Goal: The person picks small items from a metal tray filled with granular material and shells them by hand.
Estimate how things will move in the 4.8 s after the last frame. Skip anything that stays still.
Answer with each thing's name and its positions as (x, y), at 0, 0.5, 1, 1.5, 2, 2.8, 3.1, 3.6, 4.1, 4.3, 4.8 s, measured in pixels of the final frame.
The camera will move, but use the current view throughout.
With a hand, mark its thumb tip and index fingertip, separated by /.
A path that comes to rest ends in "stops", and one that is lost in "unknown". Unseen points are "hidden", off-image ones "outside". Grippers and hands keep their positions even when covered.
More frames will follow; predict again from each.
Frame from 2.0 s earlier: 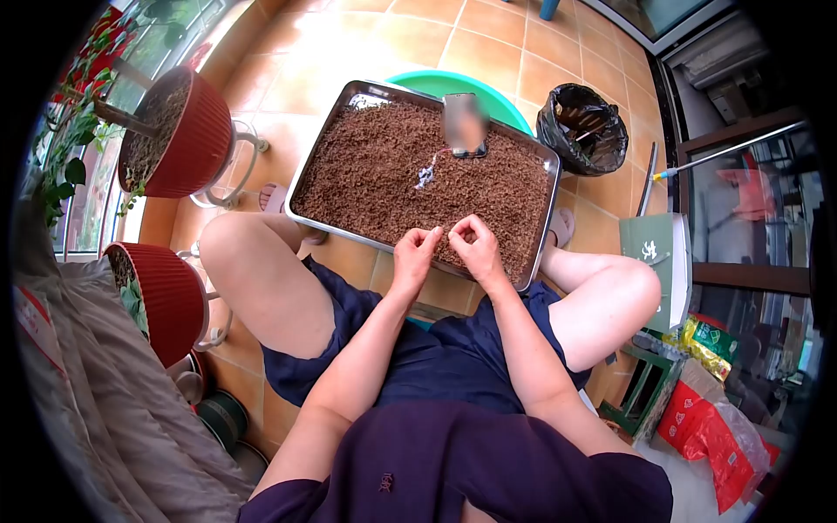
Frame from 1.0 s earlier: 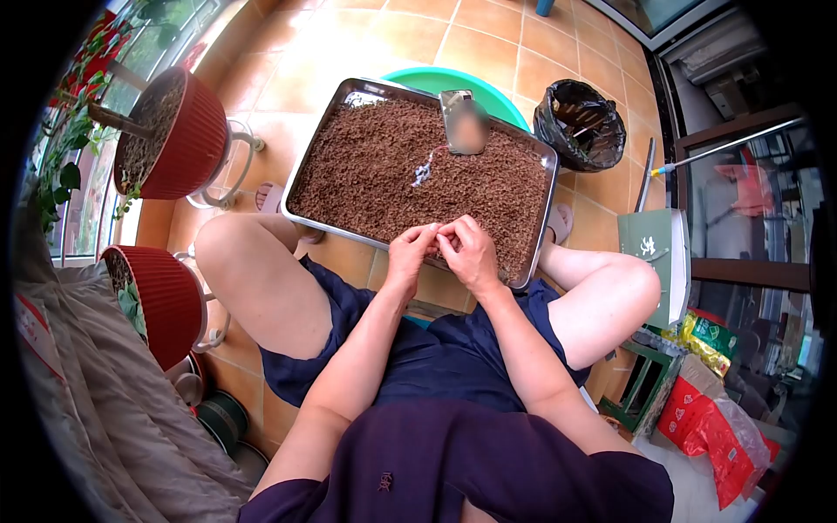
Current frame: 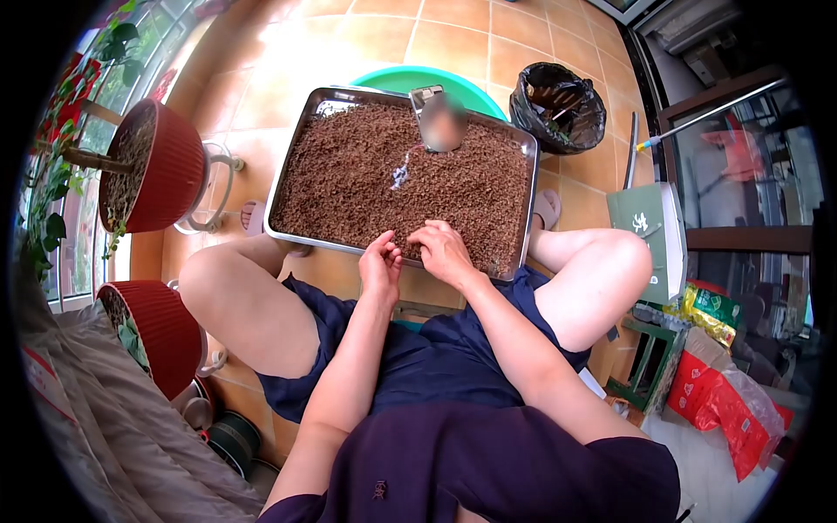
small brown seed: hidden hidden hidden hidden (467, 190) (422, 222) (411, 232) (407, 238) (412, 235) (413, 234) (416, 243)
left hand: (383, 239)/(389, 232) (389, 246)/(394, 238) (382, 253)/(388, 248) (390, 251)/(392, 243) (387, 252)/(391, 247) (413, 231)/(421, 230) (409, 232)/(413, 235) (407, 238)/(409, 246) stops
right hand: (427, 247)/(415, 239) (489, 214)/(487, 212) (442, 195)/(444, 178) (472, 205)/(468, 205) (466, 192)/(469, 191) (432, 218)/(424, 218) (418, 228)/(412, 230) (414, 238)/(411, 235) (417, 235)/(414, 234) (419, 234)/(416, 229) (419, 247)/(421, 242)

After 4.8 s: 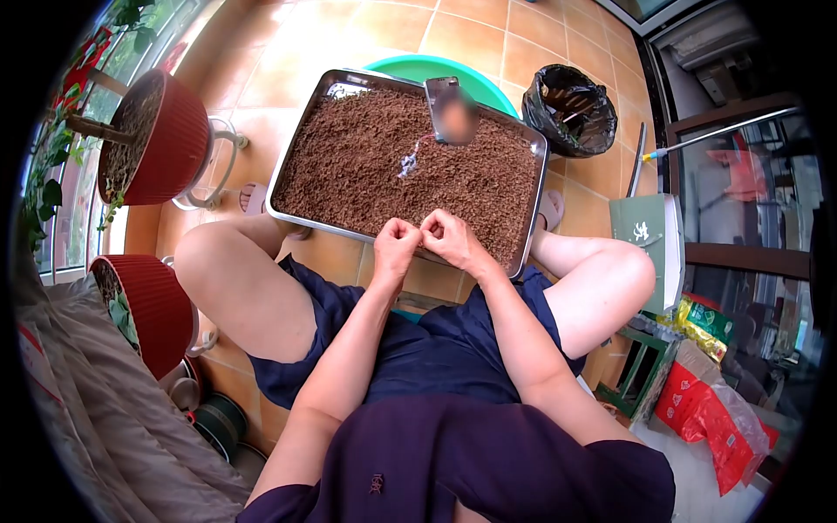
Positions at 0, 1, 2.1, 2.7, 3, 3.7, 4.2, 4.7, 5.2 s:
small brown seed: hidden hidden hidden hidden hidden (414, 203) (412, 219) (421, 225) (415, 210)
left hand: (417, 228)/(413, 233) (361, 218)/(365, 233) (371, 223)/(373, 235) (373, 225)/(377, 235) (370, 232)/(375, 240) (366, 221)/(372, 224) (411, 216)/(409, 227) (418, 223)/(411, 231) (400, 210)/(401, 217)
right hand: (424, 236)/(427, 232) (460, 175)/(462, 168) (415, 197)/(418, 189) (431, 197)/(431, 195) (397, 199)/(397, 194) (419, 199)/(417, 205) (419, 222)/(419, 218) (426, 231)/(430, 227) (432, 207)/(440, 206)

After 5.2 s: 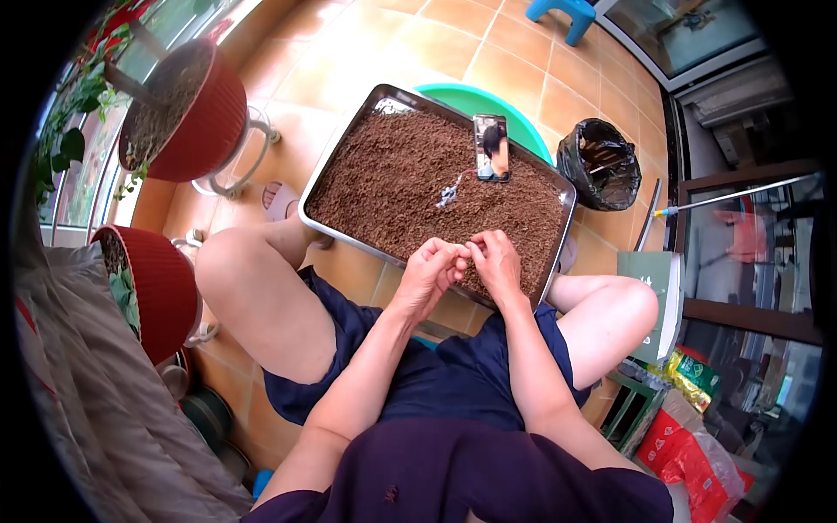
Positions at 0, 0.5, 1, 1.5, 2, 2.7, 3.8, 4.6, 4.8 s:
left hand: (452, 246)/(452, 252) (421, 242)/(422, 245) (445, 269)/(453, 267) (431, 268)/(437, 264) (424, 258)/(430, 255) (423, 256)/(428, 252) (442, 249)/(440, 259) (422, 244)/(424, 242) (424, 247)/(428, 241)
right hand: (471, 244)/(478, 243) (396, 201)/(393, 198) (445, 231)/(447, 239) (457, 232)/(455, 233) (444, 231)/(454, 229) (469, 238)/(471, 230) (448, 250)/(448, 246) (455, 229)/(459, 228) (467, 227)/(465, 229)

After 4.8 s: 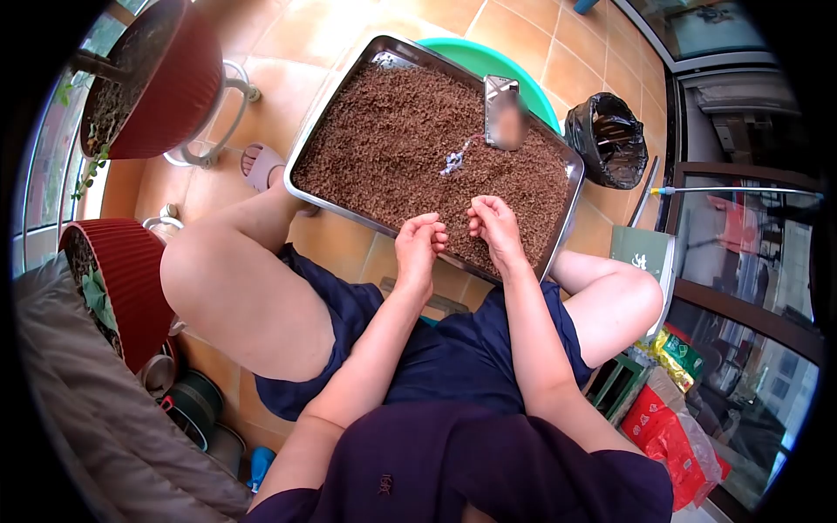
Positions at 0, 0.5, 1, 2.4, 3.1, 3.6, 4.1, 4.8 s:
left hand: (431, 222)/(435, 216) (418, 216)/(434, 209) (386, 225)/(396, 226) (420, 232)/(429, 234) (425, 234)/(435, 236) (424, 240)/(434, 243) (429, 236)/(440, 235) (412, 232)/(423, 232)
right hand: (478, 200)/(474, 202) (443, 230)/(442, 225) (373, 162)/(373, 147) (503, 222)/(505, 218) (497, 206)/(500, 209) (477, 205)/(482, 206) (500, 213)/(500, 215) (457, 230)/(464, 231)

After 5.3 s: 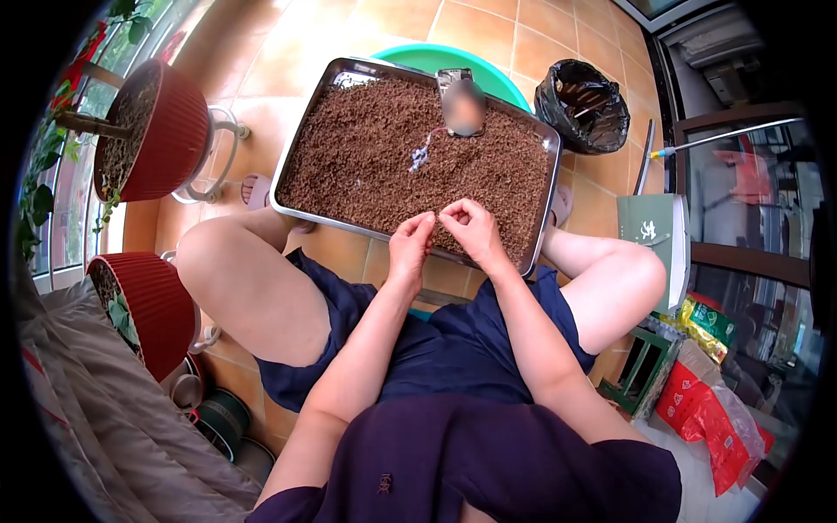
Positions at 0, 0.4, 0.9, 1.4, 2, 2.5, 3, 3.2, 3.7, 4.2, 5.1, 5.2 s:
small brown seed: (437, 216) (443, 215) (457, 227) hidden hidden hidden hidden hidden hidden hidden hidden hidden
left hand: (432, 218)/(432, 215) (437, 217)/(438, 220) (451, 224)/(453, 226) (412, 210)/(414, 201) (394, 228)/(402, 228) (389, 227)/(399, 230) (412, 223)/(419, 228) (409, 225)/(417, 229) (409, 226)/(418, 230) (408, 227)/(418, 230) (437, 215)/(443, 210) (440, 213)/(444, 208)
right hand: (444, 218)/(448, 216) (448, 216)/(452, 215) (468, 209)/(469, 212) (466, 215)/(475, 191) (505, 196)/(507, 195) (457, 200)/(457, 195) (475, 204)/(470, 199) (479, 202)/(481, 200) (466, 204)/(470, 203) (458, 201)/(461, 201) (456, 206)/(440, 196) (455, 206)/(440, 196)

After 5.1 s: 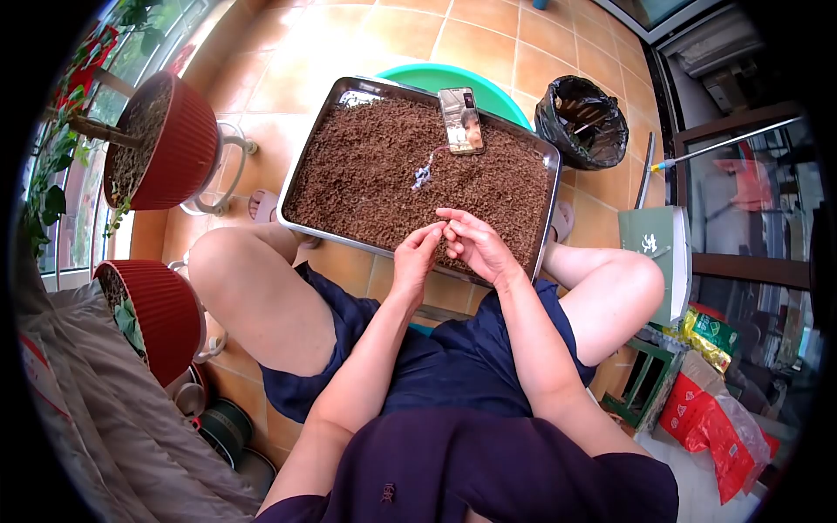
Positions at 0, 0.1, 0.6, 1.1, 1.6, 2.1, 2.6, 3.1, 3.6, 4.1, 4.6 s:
small brown seed: hidden hidden hidden hidden hidden (461, 210) (466, 226) (446, 235) (445, 237) hidden hidden
left hand: (439, 232)/(445, 227) (441, 231)/(445, 226) (440, 233)/(439, 236) (442, 241)/(436, 239) (427, 228)/(432, 235) (408, 234)/(414, 235) (430, 228)/(436, 235) (443, 234)/(444, 240) (441, 237)/(439, 240) (433, 225)/(440, 222) (415, 233)/(421, 232)
right hand: (456, 223)/(442, 213) (456, 224)/(441, 214) (453, 234)/(440, 225) (450, 238)/(446, 233) (469, 230)/(472, 230) (463, 209)/(463, 213) (473, 219)/(474, 221) (446, 239)/(450, 239) (445, 240)/(451, 240) (504, 214)/(508, 216) (502, 215)/(501, 218)

